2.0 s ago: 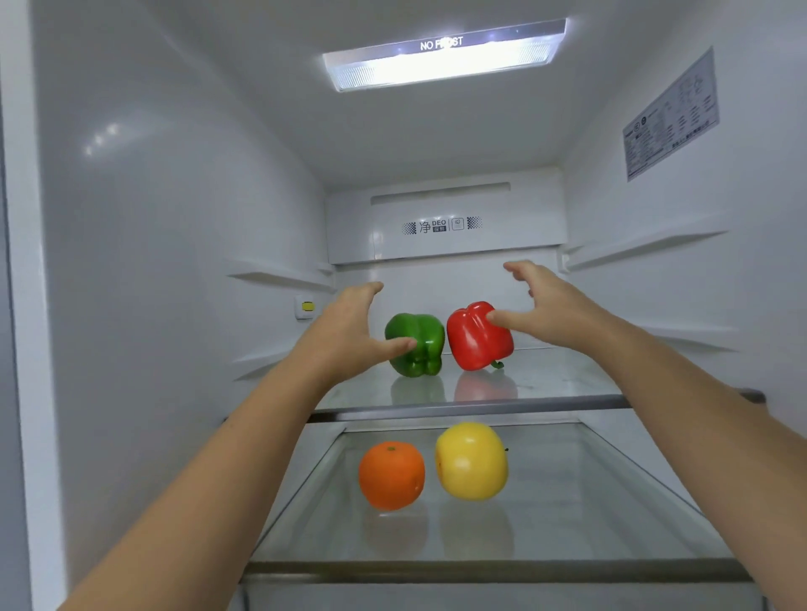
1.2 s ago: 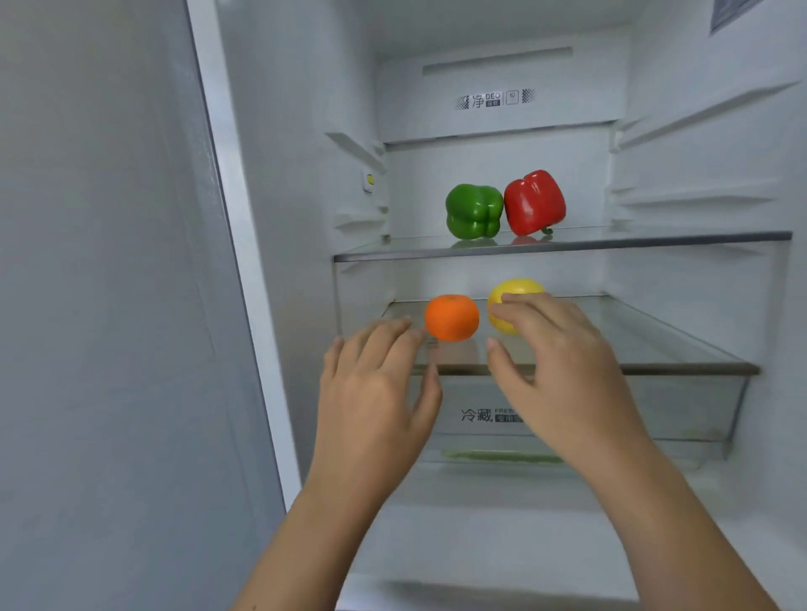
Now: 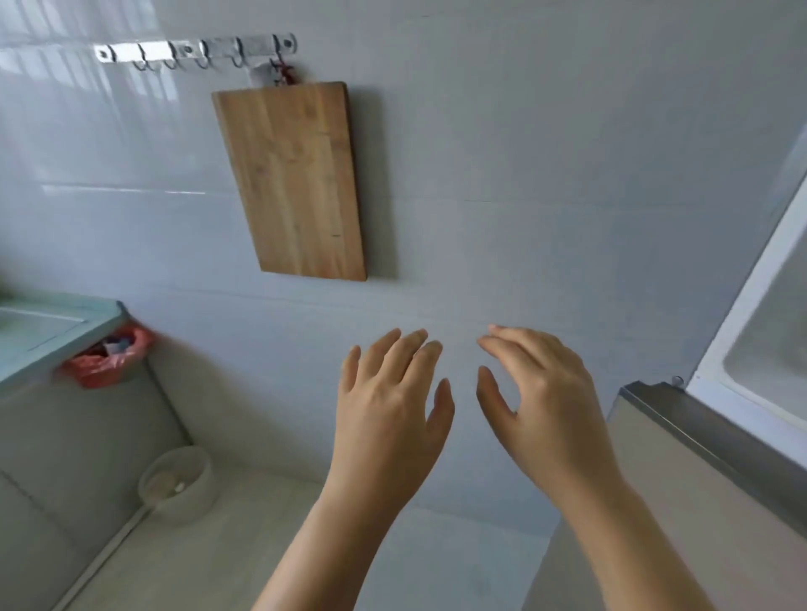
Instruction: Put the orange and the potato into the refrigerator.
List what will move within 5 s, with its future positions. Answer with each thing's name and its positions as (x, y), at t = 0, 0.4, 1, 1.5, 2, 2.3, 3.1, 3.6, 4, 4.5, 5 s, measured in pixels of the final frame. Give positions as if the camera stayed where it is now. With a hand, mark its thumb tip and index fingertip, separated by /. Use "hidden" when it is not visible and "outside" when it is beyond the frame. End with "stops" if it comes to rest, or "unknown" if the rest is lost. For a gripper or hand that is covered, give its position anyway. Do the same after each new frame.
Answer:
left hand: (439, 379)/(430, 352) (5, 535)/(25, 486) unknown
right hand: (485, 364)/(484, 342) (55, 486)/(91, 442) unknown

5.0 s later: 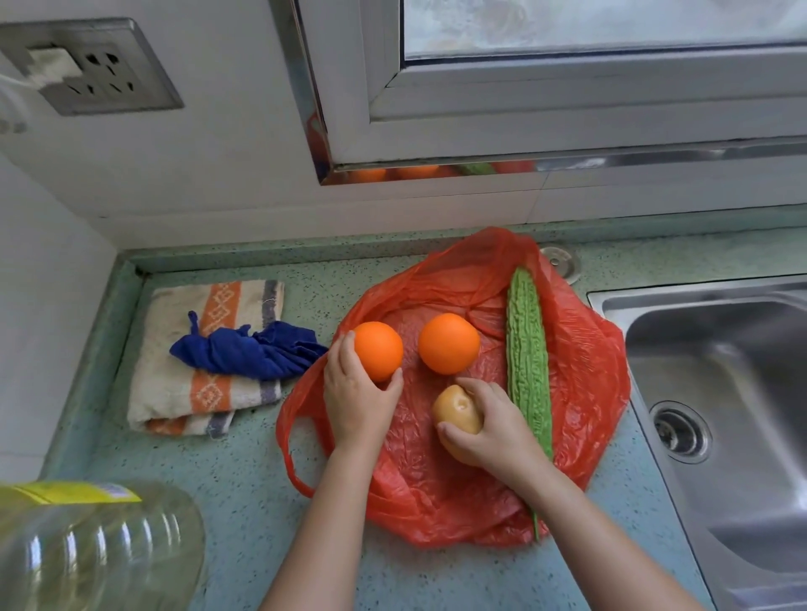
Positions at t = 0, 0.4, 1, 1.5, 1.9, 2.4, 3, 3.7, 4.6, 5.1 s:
orange: (375, 350) (396, 380) (602, 516) outside hidden hidden hidden hidden hidden hidden
potato: (458, 421) (503, 426) outside outside hidden hidden hidden hidden hidden hidden
left hand: (399, 367)/(349, 330) (427, 404)/(361, 355) (652, 593)/(581, 474) outside unknown
right hand: (437, 418)/(452, 371) (479, 435)/(499, 372) outside/(777, 590) outside unknown

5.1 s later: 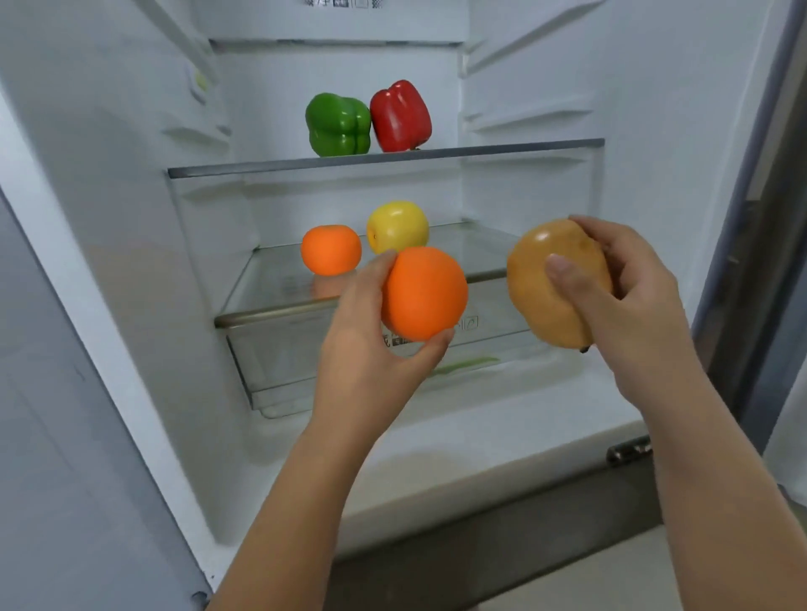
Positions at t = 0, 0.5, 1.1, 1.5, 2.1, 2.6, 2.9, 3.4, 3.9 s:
orange: (422, 294) (470, 237) (485, 233) stops
potato: (560, 285) (548, 122) (499, 98) (488, 123) (471, 124) stops
left hand: (454, 333)/(407, 247) (473, 276)/(471, 200) (489, 254)/(500, 186) (494, 250)/(497, 182) (497, 254)/(498, 180) (494, 254)/(493, 179) (497, 244)/(490, 170) (473, 261)/(448, 221) (519, 429)/(504, 381)
right hand: (555, 256)/(572, 213) (552, 77)/(562, 53) (482, 63)/(487, 59) (465, 99)/(474, 87) (464, 109)/(468, 85) (465, 120)/(467, 86) (471, 117)/(471, 80) (513, 158)/(523, 123) (584, 389)/(598, 353)

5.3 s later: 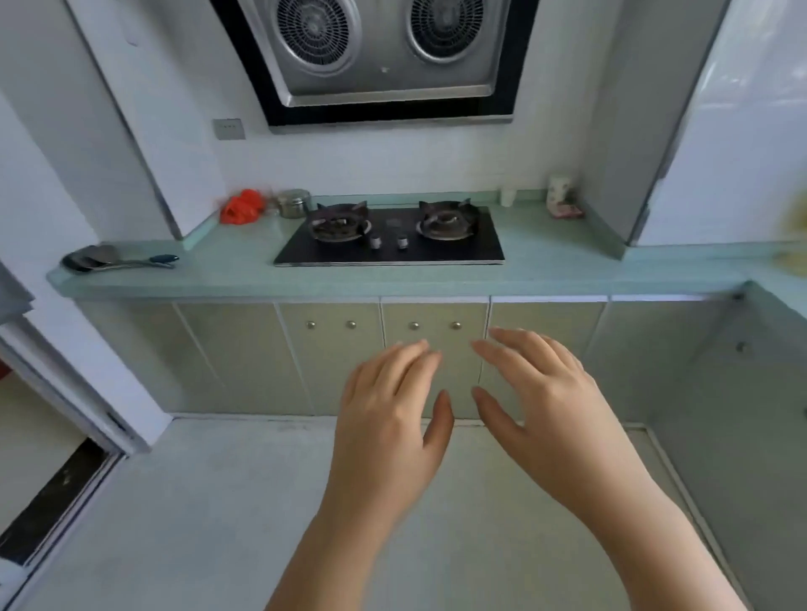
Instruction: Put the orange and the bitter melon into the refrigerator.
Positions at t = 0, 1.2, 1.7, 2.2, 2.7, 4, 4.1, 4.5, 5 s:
left hand: (440, 386)/(433, 353) (792, 261)/(796, 257) outside outside outside outside outside outside outside
right hand: (479, 383)/(477, 343) outside outside outside outside outside outside outside outside

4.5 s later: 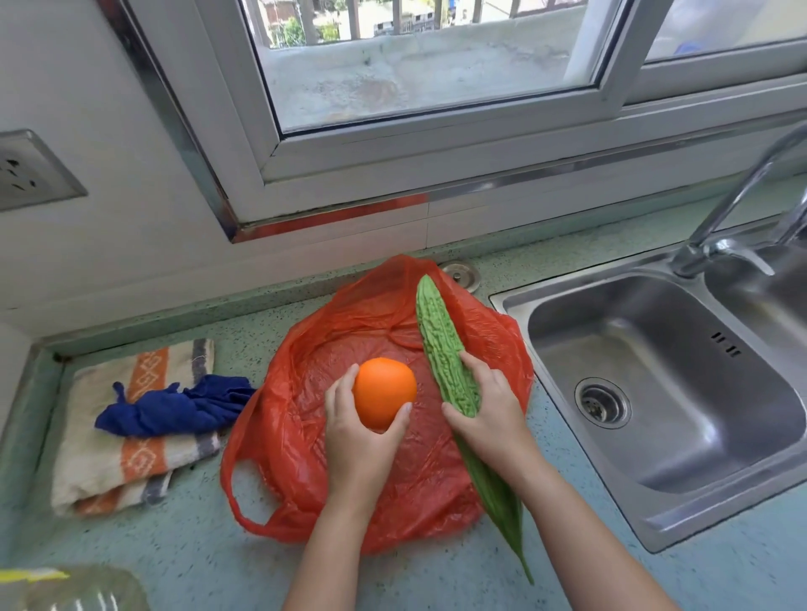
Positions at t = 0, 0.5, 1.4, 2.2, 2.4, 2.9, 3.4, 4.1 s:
orange: (385, 392) (523, 439) hidden hidden hidden hidden hidden hidden
green bitter melon: (464, 406) (634, 484) hidden hidden hidden hidden hidden hidden
left hand: (409, 403)/(359, 359) (560, 466)/(495, 393) unknown
right hand: (441, 399)/(458, 342) (603, 472)/(630, 394) unknown

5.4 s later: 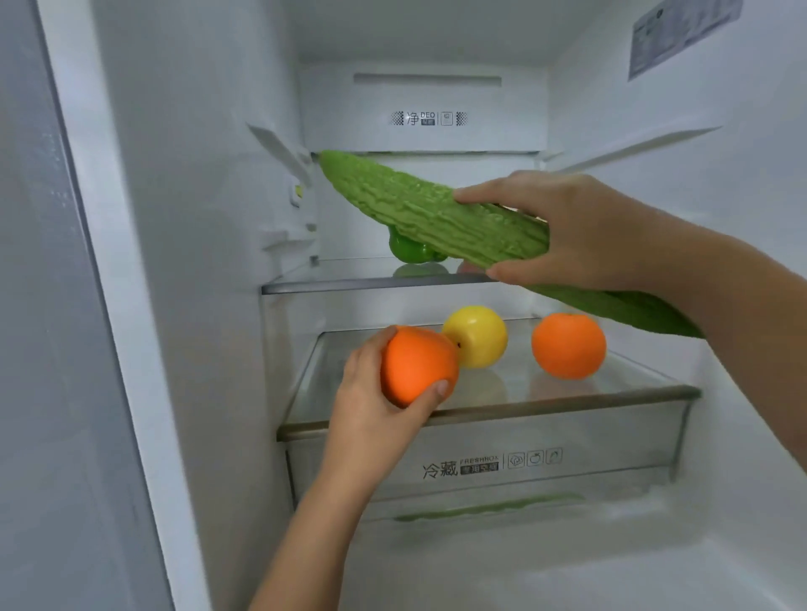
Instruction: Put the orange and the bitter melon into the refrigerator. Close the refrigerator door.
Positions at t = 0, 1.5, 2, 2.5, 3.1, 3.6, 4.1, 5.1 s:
orange: (420, 368) (452, 353) stops
green bitter melon: (498, 242) (449, 247) (447, 247) (450, 241) stops
left hand: (449, 387)/(405, 326) (488, 374)/(436, 312) (481, 376)/(433, 304) (483, 378)/(430, 303) (471, 454)/(434, 395) outside unknown
right hand: (486, 269)/(447, 189) (481, 253)/(460, 212) (482, 252)/(464, 211) (490, 230)/(484, 204) (522, 382)/(515, 342) outside unknown

